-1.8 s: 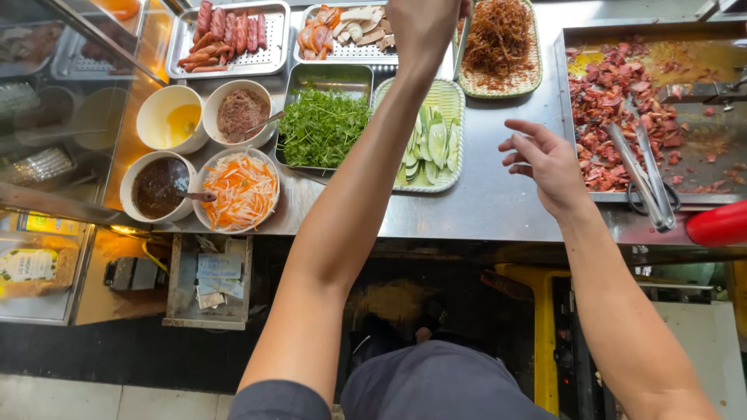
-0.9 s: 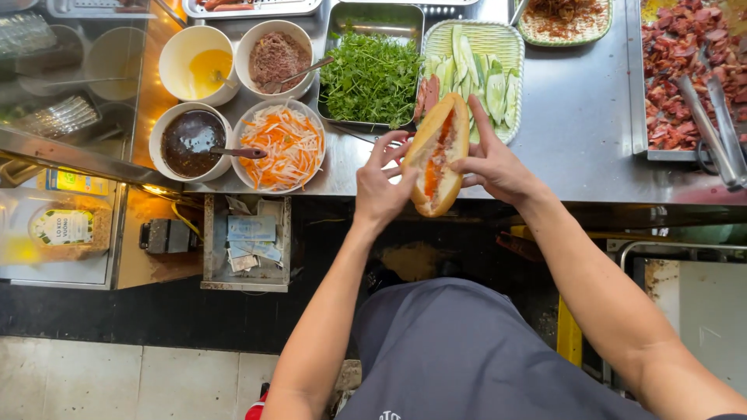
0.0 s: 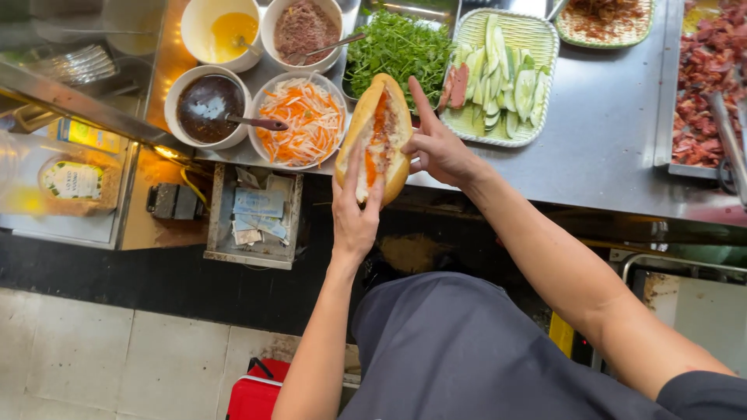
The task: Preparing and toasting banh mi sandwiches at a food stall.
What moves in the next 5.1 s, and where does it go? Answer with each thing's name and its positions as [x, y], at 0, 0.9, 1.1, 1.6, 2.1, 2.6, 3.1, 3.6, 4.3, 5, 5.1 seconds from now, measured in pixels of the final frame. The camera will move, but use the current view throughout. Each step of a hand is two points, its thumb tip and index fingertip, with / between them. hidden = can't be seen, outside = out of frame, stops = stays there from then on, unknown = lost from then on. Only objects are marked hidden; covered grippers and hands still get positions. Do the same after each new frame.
banh mi baguette sandwich: [376, 140] [358, 129] [341, 133] [338, 106] [337, 104] [357, 90] [343, 110] [338, 106] [345, 89] [393, 120] [398, 123]
metal tongs: [731, 142] [636, 92] [453, 94] [423, 62] [427, 64] [404, 84] [416, 65] [431, 52] [426, 102] [525, 106] [514, 119]
first pinch of green herbs: hidden hidden hidden hidden hidden [362, 89] [345, 98] [339, 94] [349, 84] [397, 129] [401, 130]
left hand: [379, 184]/[358, 142] [378, 166]/[332, 127] [352, 167]/[319, 132] [363, 141]/[302, 104] [362, 135]/[300, 100] [391, 125]/[317, 88] [367, 138]/[310, 107] [377, 138]/[308, 108] [390, 123]/[309, 93] [429, 157]/[359, 119] [433, 162]/[367, 121]
right hand: [407, 148]/[412, 81] [639, 131]/[657, 117] [474, 121]/[484, 91] [437, 87]/[443, 63] [445, 93]/[449, 70] [427, 115]/[431, 87] [437, 89]/[439, 61] [453, 77]/[454, 53] [454, 127]/[453, 99] [531, 128]/[546, 105] [525, 138]/[537, 117]

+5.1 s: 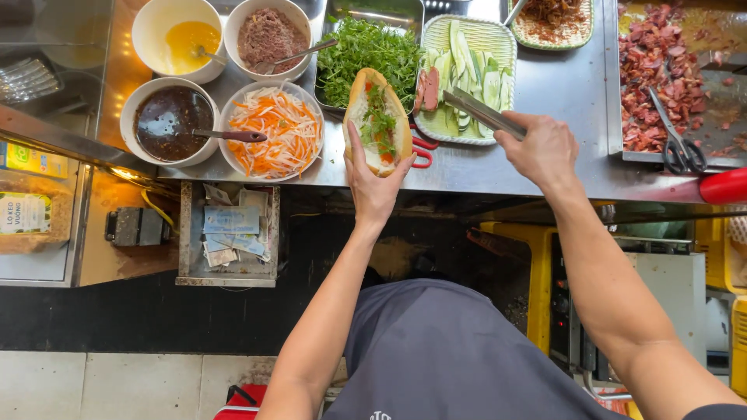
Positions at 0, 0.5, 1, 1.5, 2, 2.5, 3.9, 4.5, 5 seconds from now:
banh mi baguette sandwich: [377, 121] [394, 117] [380, 119] [390, 117] [369, 125] [366, 126] [191, 174] [207, 163] [233, 156]
metal tongs: [486, 114] [460, 132] [473, 111] [443, 114] [457, 117] [463, 110] [203, 163] [181, 214] [183, 206]
first pinch of green herbs: [381, 128] [398, 134] [384, 127] [393, 134] [374, 132] [371, 132] [197, 166] [223, 158] [245, 151]
cucumber slice: hidden [404, 106] [380, 109] [378, 132] [360, 138] [358, 139] [191, 196] [208, 184] [218, 183]
pink sausage slice: [431, 89] [431, 89] [435, 89] [385, 95] [360, 99] [358, 99] [164, 151] [195, 161] [194, 145]
pink sausage slice: [420, 91] [420, 91] [420, 91] [420, 91] [420, 91] [424, 87] [198, 192] [221, 184] [242, 182]
pinch of pickled carrot and daikon: hidden hidden hidden hidden hidden hidden hidden [169, 144] [220, 162]
left hand: [413, 159]/[345, 121] [430, 163]/[362, 121] [415, 163]/[350, 119] [423, 164]/[359, 122] [406, 162]/[337, 127] [402, 164]/[334, 125] [255, 184]/[153, 190] [276, 173]/[168, 181] [302, 181]/[196, 173]
right hand: [498, 132]/[507, 111] [477, 157]/[479, 134] [481, 134]/[491, 112] [458, 143]/[465, 120] [465, 137]/[470, 125] [473, 133]/[477, 119] [327, 137]/[318, 105] [305, 183]/[291, 149] [312, 177]/[301, 141]

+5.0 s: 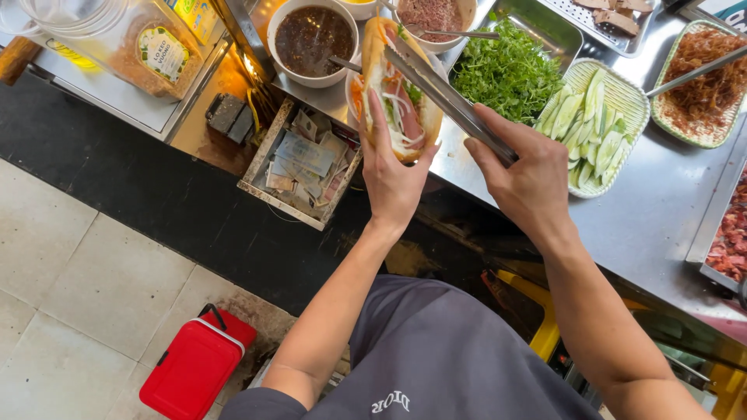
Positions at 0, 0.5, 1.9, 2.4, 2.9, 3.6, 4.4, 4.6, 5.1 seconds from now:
banh mi baguette sandwich: [399, 90] [393, 92] [283, 105] [282, 45] [291, 54] [288, 90] [557, 163] [669, 265] outside
metal tongs: [448, 99] [459, 98] [528, 86] stops
sauce ladle with brown handle: [347, 64] [347, 64] outside [384, 11] outside [367, 48] [408, 58] [408, 58] hidden
first pinch of green herbs: [413, 91] [406, 92] [292, 105] [296, 82] [303, 49] [296, 85] [551, 176] [669, 270] hidden
cucumber slice: [371, 108] [380, 111] [278, 124] [279, 55] hidden hidden hidden hidden hidden
pink sausage slice: [372, 63] [384, 46] hidden hidden hidden hidden hidden hidden hidden
pink sausage slice: [407, 117] [401, 117] [282, 125] [297, 59] [289, 75] [290, 105] [572, 208] [726, 321] hidden
pinch of pickled carrot and daikon: [393, 89] [388, 82] [274, 87] [260, 18] [279, 26] [277, 67] [561, 149] [683, 249] hidden
left hand: [439, 145]/[364, 89] [432, 143]/[352, 88] [263, 142]/[251, 111] [246, 77]/[252, 40] [230, 115]/[257, 61] [234, 135]/[251, 97] [552, 231]/[533, 160] [646, 328]/[670, 257] outside
right hand: [468, 143]/[479, 105] [483, 152]/[498, 109] outside [492, 1]/[480, 6] [498, 8]/outside [405, 80]/[407, 61] [511, 221]/[595, 188] [606, 283]/[702, 292] outside

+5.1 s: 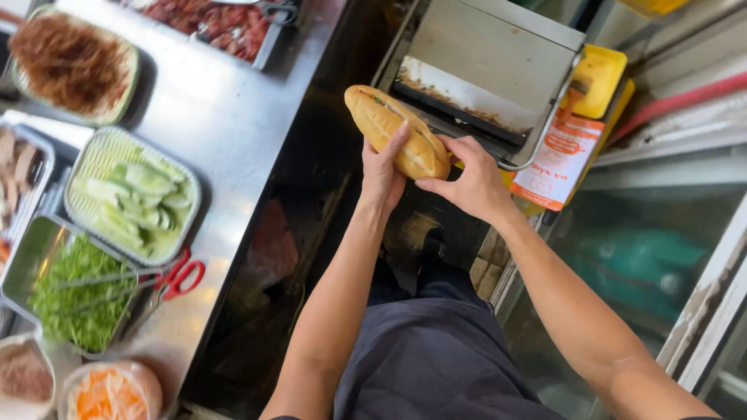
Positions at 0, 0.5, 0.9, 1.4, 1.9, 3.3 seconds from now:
banh mi baguette sandwich: [397, 132] [518, 123] [479, 90] [437, 27] hidden hidden
steel sandwich press lid with black handle: [484, 68] [475, 58] [484, 29] [491, 21] [486, 22] [461, 53]
orange basting brush: [568, 103] [568, 103] hidden hidden hidden [594, 55]
left hand: [403, 128]/[395, 111] [446, 132]/[421, 113] [440, 27]/[429, 14] outside [418, 74]/[417, 66] [410, 105]/[412, 104]
right hand: [420, 185]/[437, 137] [511, 180]/[522, 161] [469, 136]/[477, 130] [426, 55]/[436, 58] [456, 103]/[455, 108] [614, 34]/[609, 41]

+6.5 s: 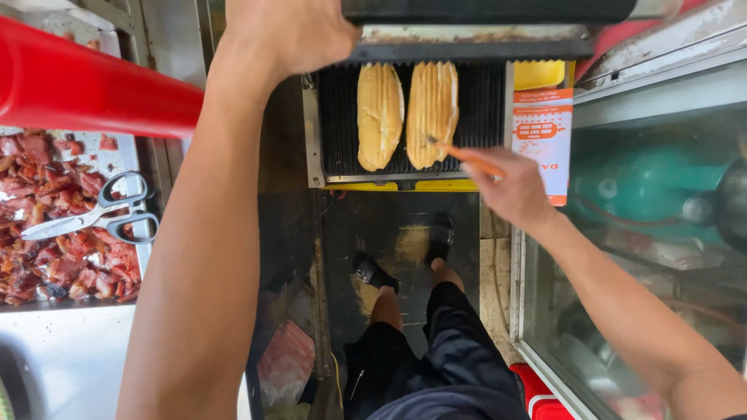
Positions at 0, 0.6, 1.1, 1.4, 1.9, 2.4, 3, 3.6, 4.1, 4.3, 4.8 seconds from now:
steel sandwich press lid with black handle: [455, 21] [353, 59] [414, 28] stops
orange basting brush: [463, 155] [488, 41] hidden hidden hidden hidden hidden hidden hidden hidden hidden
left hand: [345, 22]/[329, 12] [305, 212]/[297, 199] outside/[249, 403] outside outside outside outside outside outside outside outside
right hand: [466, 166]/[457, 148] [511, 73]/[516, 46] [236, 307]/[218, 291] outside outside outside outside outside outside outside outside

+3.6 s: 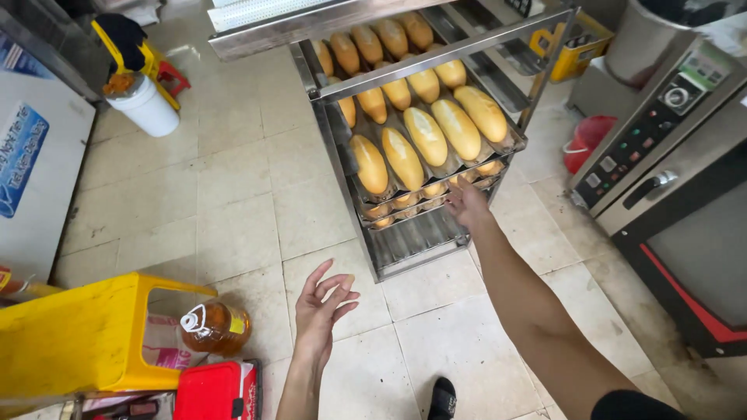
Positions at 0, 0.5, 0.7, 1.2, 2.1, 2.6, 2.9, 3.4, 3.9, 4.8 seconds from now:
metal baking tray of baguettes: [409, 103] [394, 60] [409, 70] [515, 124] outside outside outside outside outside hidden
left hand: [340, 282]/[338, 268] [339, 234]/[345, 230] [347, 230]/[356, 229] [404, 203]/[395, 208] [501, 406]/outside outside outside outside unknown
right hand: [460, 176]/[455, 179] [452, 112]/[445, 114] [464, 131]/[459, 133] [562, 230]/[548, 225] outside outside outside outside outside unknown

